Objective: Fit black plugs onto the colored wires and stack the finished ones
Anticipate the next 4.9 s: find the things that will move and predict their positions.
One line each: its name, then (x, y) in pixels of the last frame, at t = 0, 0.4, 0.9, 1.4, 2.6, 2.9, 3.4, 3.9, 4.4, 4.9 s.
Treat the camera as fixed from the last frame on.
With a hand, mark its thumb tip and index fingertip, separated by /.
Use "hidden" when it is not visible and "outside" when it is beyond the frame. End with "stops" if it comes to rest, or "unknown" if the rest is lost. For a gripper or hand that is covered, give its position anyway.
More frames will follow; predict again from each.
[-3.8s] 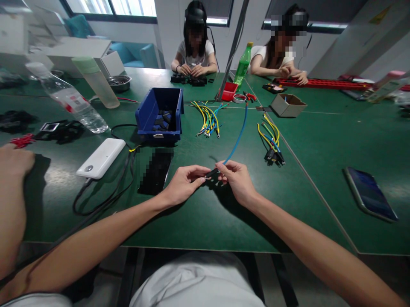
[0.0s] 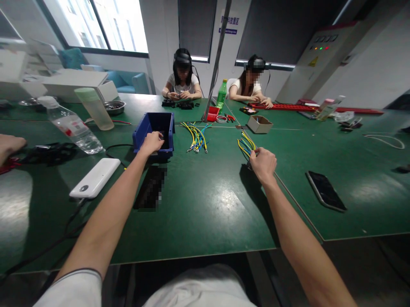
yellow-green wire: (202, 136) (202, 136) (202, 136) (204, 137) (211, 132) (211, 134) (205, 134) (211, 128) (214, 142) (230, 155)
black plug sleeve: hidden hidden hidden (161, 137) (161, 133) (177, 157) (181, 170) (186, 178) (191, 182) (192, 182)
left hand: (163, 142)/(163, 138) (163, 142)/(164, 139) (164, 141)/(165, 138) (164, 141)/(166, 139) (163, 133)/(159, 133) (180, 159)/(181, 155) (183, 170)/(185, 171) (189, 179)/(190, 180) (194, 184)/(194, 183) (196, 187)/(195, 183)
right hand: (253, 152)/(255, 153) (233, 153)/(234, 155) (210, 146)/(209, 147) (204, 148)/(205, 148) (210, 143)/(209, 143) (210, 142)/(209, 142) (205, 142)/(205, 146) (205, 140)/(208, 143) (209, 164)/(211, 161) (209, 171)/(213, 171)

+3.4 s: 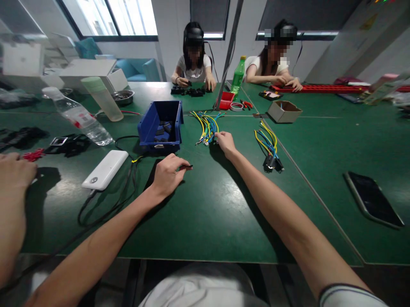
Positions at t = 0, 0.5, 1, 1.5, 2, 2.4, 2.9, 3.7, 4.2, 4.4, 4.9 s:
yellow-green wire: (217, 125) (223, 118) (225, 136) (246, 152) (245, 161) (246, 162) (248, 162) (247, 164) (247, 163) (246, 162) (241, 161)
black plug sleeve: (187, 167) (193, 175) (198, 180) stops
left hand: (189, 167)/(191, 168) (196, 177)/(197, 178) (201, 183)/(202, 182) stops
right hand: (216, 134)/(215, 138) (215, 132)/(219, 136) (219, 162)/(222, 157) (218, 170)/(223, 169) (217, 173)/(224, 173) (215, 176)/(224, 174) (214, 177)/(223, 175) (214, 178)/(222, 176) (213, 180)/(221, 178) (213, 179)/(221, 177) (216, 173)/(218, 175)

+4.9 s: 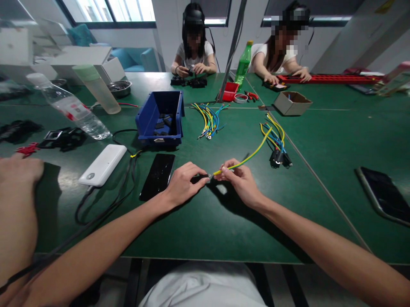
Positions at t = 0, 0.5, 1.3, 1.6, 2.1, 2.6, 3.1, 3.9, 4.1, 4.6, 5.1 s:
yellow-green wire: (250, 156) (248, 156) (253, 156) (251, 157) (254, 157) (257, 157) (258, 157) (263, 158) (256, 157) (255, 156) (252, 153)
black plug sleeve: (203, 176) (203, 174) (205, 171) (206, 169) (208, 169) (210, 168) (210, 168) (212, 169) (212, 169) (212, 171) (213, 173)
left hand: (208, 179)/(207, 178) (208, 178)/(207, 175) (205, 174)/(208, 166) (203, 174)/(208, 167) (204, 175)/(209, 168) (202, 173)/(209, 167) (204, 172)/(207, 167) (206, 174)/(208, 168) (206, 175)/(209, 170) (204, 175)/(209, 170) (206, 178)/(212, 174)
right hand: (222, 170)/(224, 171) (221, 169)/(230, 167) (223, 168)/(232, 166) (224, 166)/(233, 164) (222, 169)/(232, 167) (222, 169)/(231, 167) (222, 169)/(230, 167) (221, 170)/(229, 169) (221, 171)/(229, 169) (220, 170)/(227, 168) (222, 171)/(230, 164)

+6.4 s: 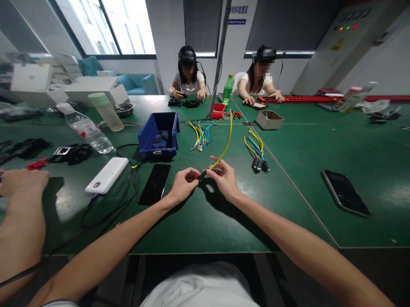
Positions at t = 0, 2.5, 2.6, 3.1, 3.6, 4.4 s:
yellow-green wire: (227, 145) hidden (253, 141) stops
black plug sleeve: (204, 172) hidden (264, 161) stops
left hand: (200, 181)/(201, 178) (168, 144)/(168, 140) (168, 143)/(167, 140) (167, 142)/(167, 139) stops

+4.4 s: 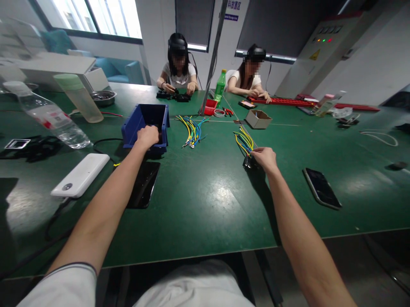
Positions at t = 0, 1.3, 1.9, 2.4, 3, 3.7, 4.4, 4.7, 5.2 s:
green and yellow wire with yellow collar: hidden hidden hidden hidden (193, 128) (193, 128) (201, 126) stops
left hand: (159, 136)/(156, 133) (160, 135)/(156, 133) (159, 135)/(156, 133) (159, 130)/(157, 131) (157, 133)/(159, 130) (158, 133)/(158, 129) (159, 130)/(156, 128) (158, 127)/(154, 125) (156, 132)/(152, 130)
right hand: (251, 153)/(253, 152) (247, 151)/(249, 148) (247, 148)/(250, 147) (227, 151)/(226, 151) (205, 144)/(207, 144) (194, 137)/(197, 139) (198, 133)/(199, 136) (200, 133)/(202, 135) (201, 129)/(199, 134)

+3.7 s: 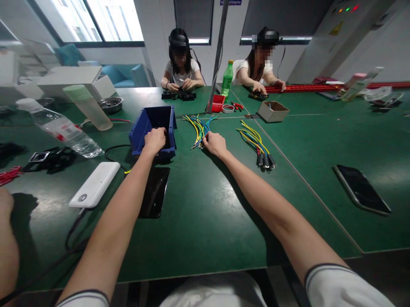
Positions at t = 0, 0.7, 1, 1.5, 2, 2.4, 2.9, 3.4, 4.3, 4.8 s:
green and yellow wire with yellow collar: (201, 127) (210, 126) (210, 125) (209, 124) (206, 124) (212, 121) (211, 125) (221, 140) (238, 154) (247, 159)
black plug sleeve: hidden hidden (163, 128) (164, 133) (201, 175) (199, 177) (199, 180) (198, 181) (202, 183) (201, 182)
left hand: (166, 137)/(165, 132) (167, 134)/(163, 131) (165, 131)/(161, 128) (163, 137)/(158, 134) (200, 180)/(200, 176) (199, 182)/(200, 178) (200, 183)/(197, 185) (200, 184)/(200, 180) (200, 185)/(204, 183) (201, 185)/(203, 181)
right hand: (203, 138)/(206, 139) (207, 133)/(209, 137) (209, 133)/(212, 135) (210, 128)/(208, 135) (209, 127)/(207, 134) (214, 125)/(210, 131) (211, 134)/(208, 140) (220, 155)/(220, 162) (223, 174)/(228, 172) (223, 175)/(231, 172)

